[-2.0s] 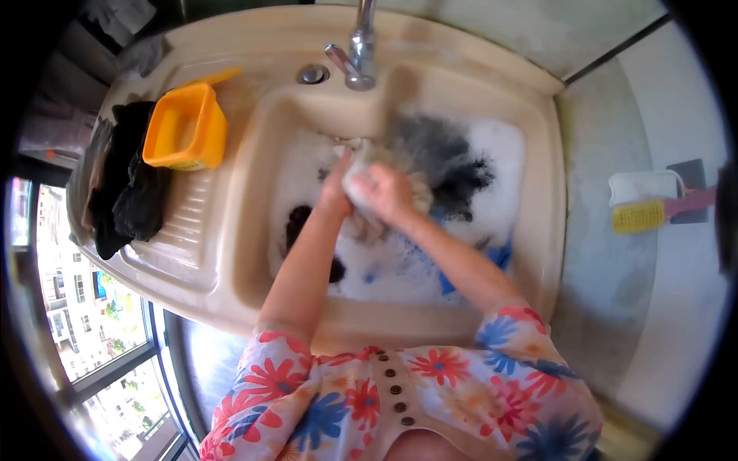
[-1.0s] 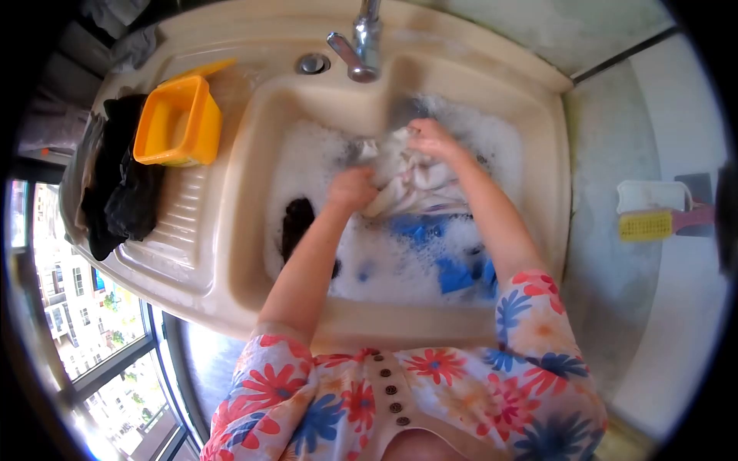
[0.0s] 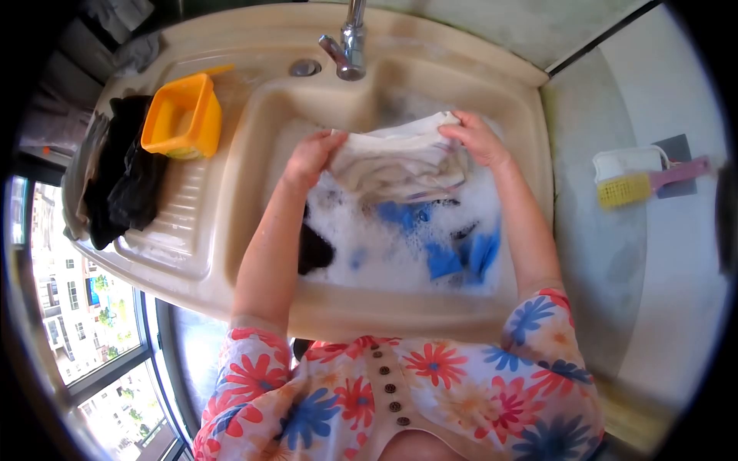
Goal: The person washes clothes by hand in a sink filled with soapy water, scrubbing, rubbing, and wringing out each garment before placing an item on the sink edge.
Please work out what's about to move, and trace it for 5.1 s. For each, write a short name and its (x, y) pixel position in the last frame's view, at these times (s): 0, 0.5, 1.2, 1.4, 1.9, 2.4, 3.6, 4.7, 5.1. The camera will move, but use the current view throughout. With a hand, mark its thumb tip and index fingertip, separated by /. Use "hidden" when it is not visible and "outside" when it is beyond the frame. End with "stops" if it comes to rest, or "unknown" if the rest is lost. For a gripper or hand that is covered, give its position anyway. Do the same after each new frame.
white striped cloth: (398, 161) (393, 171) (413, 175) (411, 176) (391, 183) (399, 176) (396, 161) (404, 157) (424, 163)
left hand: (343, 132)/(348, 136) (348, 128)/(358, 130) (359, 149)/(373, 148) (345, 152)/(359, 164) (365, 157)/(362, 159) (363, 170)/(364, 165) (342, 181)/(343, 170) (405, 141)/(396, 119) (384, 92)/(398, 69)
right hand: (441, 128)/(434, 124) (429, 157)/(424, 150) (371, 141)/(374, 146) (366, 144)/(371, 150) (399, 150)/(407, 157) (405, 181)/(399, 167) (404, 146)/(397, 133) (388, 198)/(409, 137) (435, 148)/(407, 132)

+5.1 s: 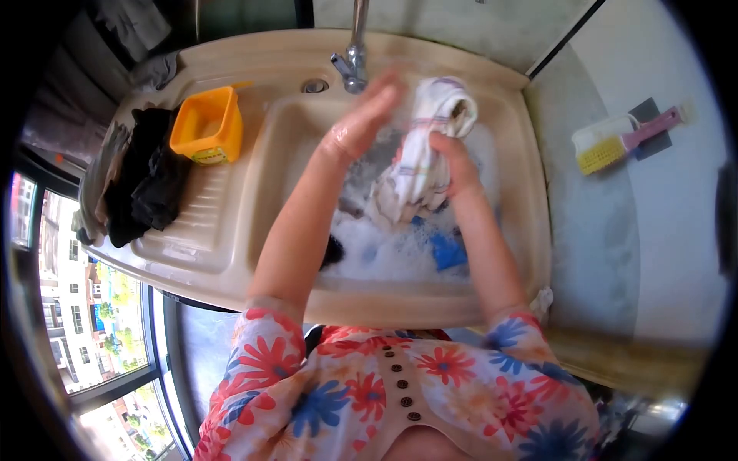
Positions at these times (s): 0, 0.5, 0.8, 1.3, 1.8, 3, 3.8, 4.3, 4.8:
white striped cloth: (424, 150) (432, 165) (461, 172) (415, 169) (410, 134) (404, 184) (199, 137) (109, 168) (114, 172)
left hand: (389, 90)/(397, 78) (445, 178)/(451, 180) (445, 177)/(486, 192) (376, 189)/(376, 177) (393, 166)/(378, 161) (447, 235)/(449, 231) (131, 96)/(132, 95) (110, 195)/(100, 196) (341, 192)/(349, 162)
right hand: (432, 134)/(408, 127) (436, 119)/(429, 121) (514, 129)/(466, 96) (440, 136)/(447, 128) (421, 128)/(439, 103) (384, 151)/(387, 145) (337, 176)/(320, 179) (357, 214)/(356, 194) (379, 188)/(376, 193)

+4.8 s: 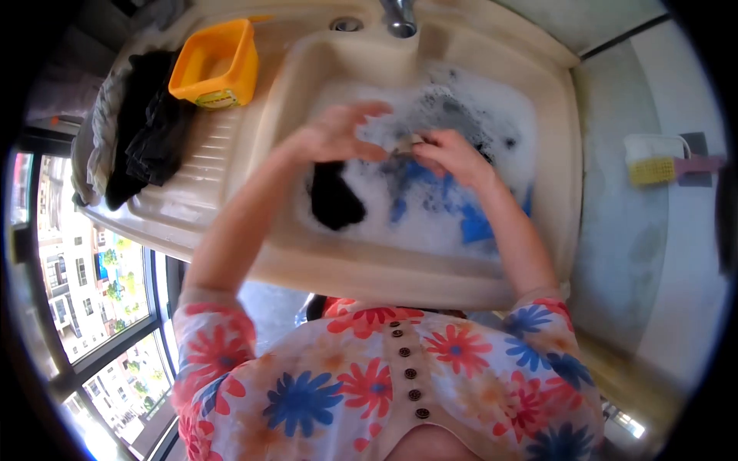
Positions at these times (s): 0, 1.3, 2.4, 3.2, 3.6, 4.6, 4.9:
bright blue garment: (467, 210) (465, 203) (500, 214) stops
navy sock: hidden hidden (420, 153) (449, 154) (463, 195) (445, 209) (444, 210)
gray garment: hidden hidden hidden hidden hidden (496, 164) (451, 158)
left hand: (375, 150)/(386, 116) (374, 177)/(377, 168) (416, 148)/(411, 145) (457, 149)/(463, 142) (436, 132)/(437, 105) (485, 157)/(498, 152) (429, 146)/(439, 138)
right hand: (417, 150)/(413, 154) (451, 196)/(449, 182) (446, 141)/(439, 138) (475, 144)/(466, 136) (466, 190)/(461, 191) (463, 212)/(460, 205) (465, 212)/(462, 209)

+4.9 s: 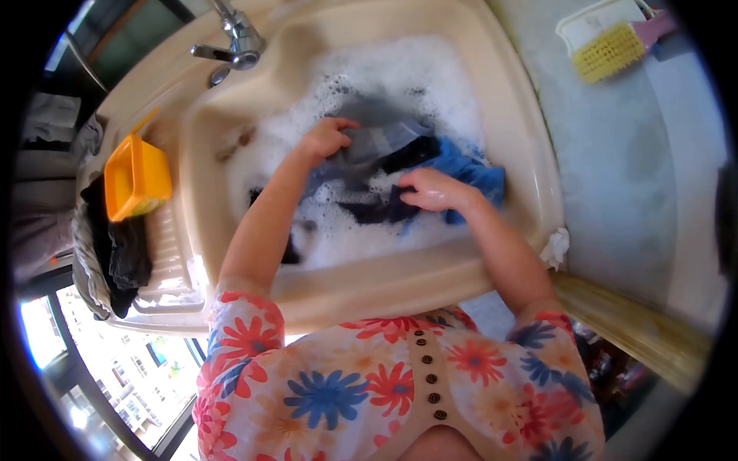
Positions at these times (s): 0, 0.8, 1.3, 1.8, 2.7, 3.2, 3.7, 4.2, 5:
gray garment: (378, 144) (408, 146) (401, 127) (345, 111) (285, 150) (317, 150) (289, 152) (316, 153) (317, 171)
small black garment: (411, 153) (411, 153) (411, 153) (411, 153) (411, 153) (411, 153) (381, 112) (415, 90) (353, 99)
left hand: (347, 145)/(358, 130) (410, 143)/(411, 133) (394, 128)/(391, 118) (363, 133)/(369, 109) (314, 137)/(327, 130) (315, 116)/(329, 125) (314, 128)/(322, 138) (329, 156)/(324, 152) (332, 165)/(332, 159)
right hand: (407, 200)/(407, 195) (420, 140)/(422, 136) (423, 126)/(418, 109) (387, 81)/(363, 67) (298, 135)/(312, 140) (335, 94)/(341, 86) (382, 75)/(384, 82) (333, 86)/(334, 73) (358, 89)/(355, 88)

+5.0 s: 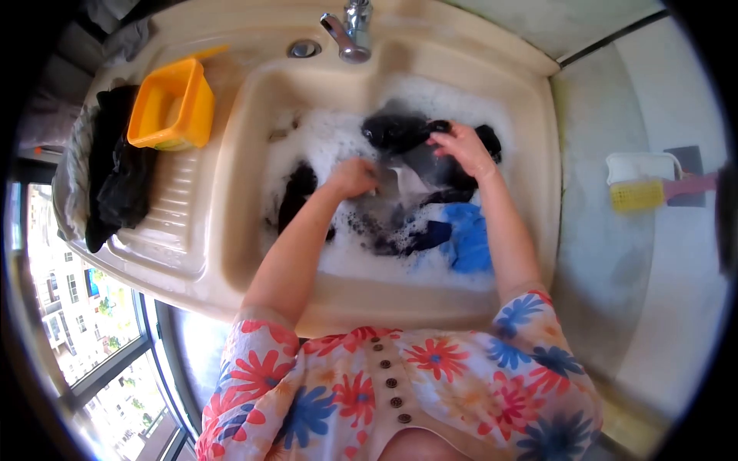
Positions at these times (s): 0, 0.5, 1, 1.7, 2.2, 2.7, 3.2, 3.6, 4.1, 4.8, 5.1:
navy sock: (421, 237) (427, 239) (452, 217) (446, 144) (425, 186) (419, 209) (414, 209) (415, 204) (417, 205) (435, 207) (432, 205)
gray garment: (392, 196) (386, 209) (389, 203) (381, 226) (381, 226) hidden hidden hidden hidden (393, 218) (390, 193)
beige sock: (283, 128) (283, 128) (283, 128) (306, 129) (330, 131) (361, 140) (376, 171) (376, 170) (377, 170) (361, 162) hidden
small black garment: (432, 141) (472, 168) stops
left hand: (376, 185)/(375, 179) (378, 164)/(374, 163) (349, 164)/(349, 159) (329, 138)/(324, 125) (343, 144)/(342, 137) (381, 113)/(386, 113) (364, 165)/(370, 163) (336, 138)/(344, 133) (353, 150)/(355, 144) (397, 202)/(402, 203) (379, 165)/(386, 156)
right hand: (435, 132)/(430, 128) (439, 241)/(441, 228) (465, 199)/(461, 193) (472, 130)/(459, 118) (427, 176)/(419, 160) (404, 172)/(397, 154) (406, 169)/(404, 173) (415, 174)/(416, 171) (411, 171)/(413, 167) (419, 169)/(409, 168) (425, 163)/(414, 166)

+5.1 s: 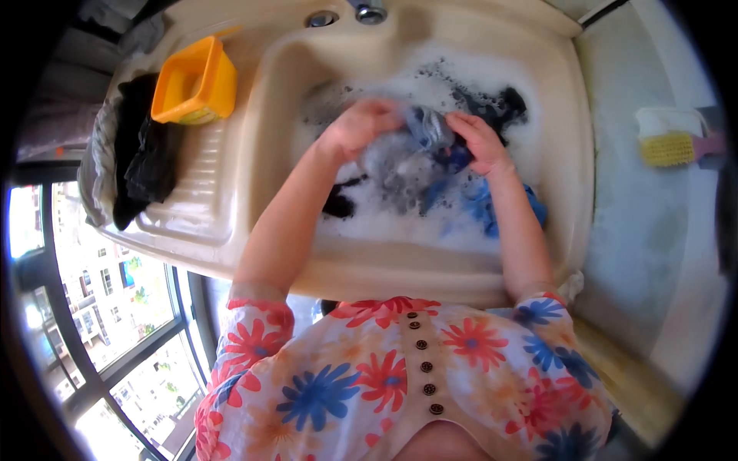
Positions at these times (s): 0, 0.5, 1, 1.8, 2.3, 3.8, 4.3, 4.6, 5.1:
navy sock: (457, 156) (455, 155) (450, 108) hidden hidden hidden hidden hidden hidden
gray garment: (413, 144) (397, 131) (350, 63) (318, 78) (333, 107) hidden hidden hidden hidden
large black garment: (339, 198) (339, 198) (339, 198) (340, 144) (470, 121) (426, 117) (441, 117) (467, 110) (432, 119)
left hand: (402, 121)/(409, 113) (394, 145)/(387, 119) (353, 83)/(349, 67) (315, 95)/(313, 88) (325, 123)/(325, 114) (422, 116)/(426, 103) (348, 95)/(349, 91) (351, 93)/(353, 86) (361, 75)/(378, 75)
right hand: (448, 117)/(437, 121) (447, 140)/(452, 121) (448, 92)/(437, 81) (353, 176)/(351, 151) (564, 103)/(570, 79) (404, 137)/(414, 128) (543, 121)/(536, 120) (590, 92)/(572, 81) (516, 113)/(529, 102)

